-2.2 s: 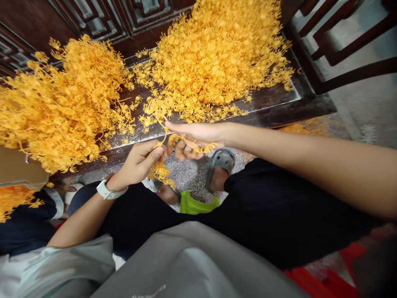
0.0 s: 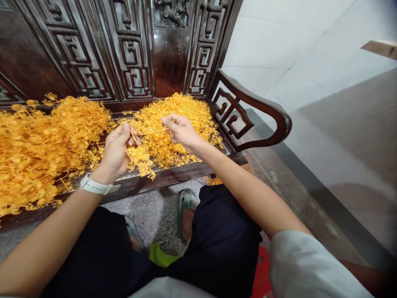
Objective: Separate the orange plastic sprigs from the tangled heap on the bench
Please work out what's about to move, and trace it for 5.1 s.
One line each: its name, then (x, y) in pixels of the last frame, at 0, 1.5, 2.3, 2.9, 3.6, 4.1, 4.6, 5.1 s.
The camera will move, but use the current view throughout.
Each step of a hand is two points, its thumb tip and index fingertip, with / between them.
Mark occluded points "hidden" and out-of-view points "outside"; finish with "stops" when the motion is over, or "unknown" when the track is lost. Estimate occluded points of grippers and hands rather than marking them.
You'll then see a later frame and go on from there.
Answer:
orange plastic sprig: (140, 151) (149, 198) (156, 182) (158, 174) (156, 181) (158, 190) (154, 192) (150, 185)
left hand: (128, 120)/(132, 135) (150, 181)/(138, 197) (162, 176)/(150, 185) (168, 181)/(153, 191) (162, 177)/(143, 191) (164, 186)/(143, 196) (159, 183)/(141, 195) (153, 179)/(140, 192)
right hand: (158, 112)/(166, 125) (222, 108)/(224, 120) (152, 130)/(157, 139) (142, 124)/(145, 139) (166, 109)/(177, 124) (207, 98)/(208, 109) (174, 119)/(173, 133) (155, 136)/(164, 145)

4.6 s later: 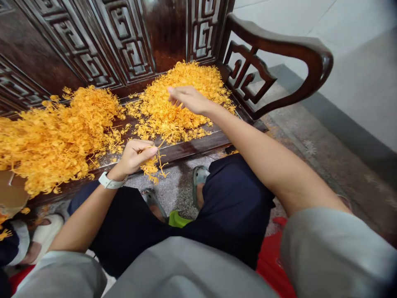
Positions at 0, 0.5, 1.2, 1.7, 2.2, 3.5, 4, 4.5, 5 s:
orange plastic sprig: (155, 159) (152, 153) (152, 150) (156, 155) (132, 154) (140, 176) (111, 108) (106, 107) (111, 107)
left hand: (157, 150)/(145, 162) (151, 146)/(144, 160) (152, 146)/(144, 159) (159, 151)/(143, 164) (124, 143)/(124, 159) (130, 148)/(133, 164) (108, 107)/(119, 108) (79, 92)/(97, 101) (91, 95)/(107, 107)
right hand: (168, 87)/(172, 105) (150, 106)/(161, 116) (151, 106)/(173, 111) (180, 68)/(188, 84) (187, 80)/(191, 81) (214, 46)/(211, 52) (131, 83)/(138, 106) (104, 101)/(116, 106) (107, 94)/(119, 100)

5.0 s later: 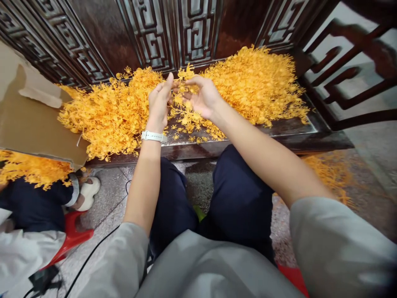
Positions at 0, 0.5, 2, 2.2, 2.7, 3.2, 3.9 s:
orange plastic sprig: (179, 86) (186, 84) (165, 94) (160, 93) (180, 102) (164, 106) (191, 95)
left hand: (167, 70)/(172, 87) (186, 78)/(179, 100) (170, 81)/(155, 100) (180, 81)/(166, 98) (206, 96)/(190, 113) (158, 80)/(155, 107) (208, 69)/(200, 97)
right hand: (182, 71)/(188, 80) (190, 63)/(190, 76) (179, 70)/(190, 89) (207, 66)/(218, 81) (243, 47)/(246, 69) (260, 48)/(258, 51) (215, 81)/(222, 74)

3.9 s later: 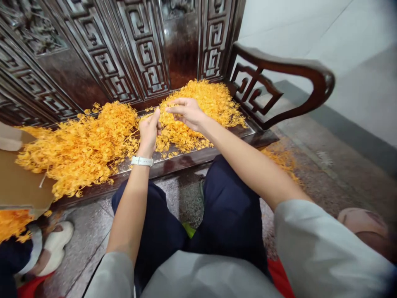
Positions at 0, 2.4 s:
orange plastic sprig: (149, 124) (144, 144)
right hand: (164, 113)/(169, 108) (180, 95)/(182, 107)

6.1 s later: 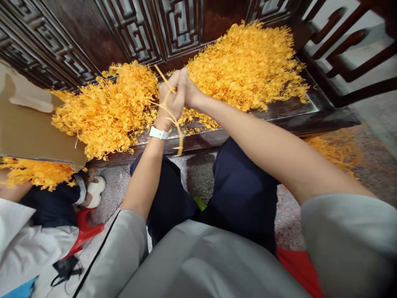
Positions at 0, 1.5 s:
orange plastic sprig: (169, 108) (161, 79)
left hand: (191, 71)/(179, 91) (135, 74)/(147, 89)
right hand: (165, 81)/(174, 91) (265, 13)/(256, 38)

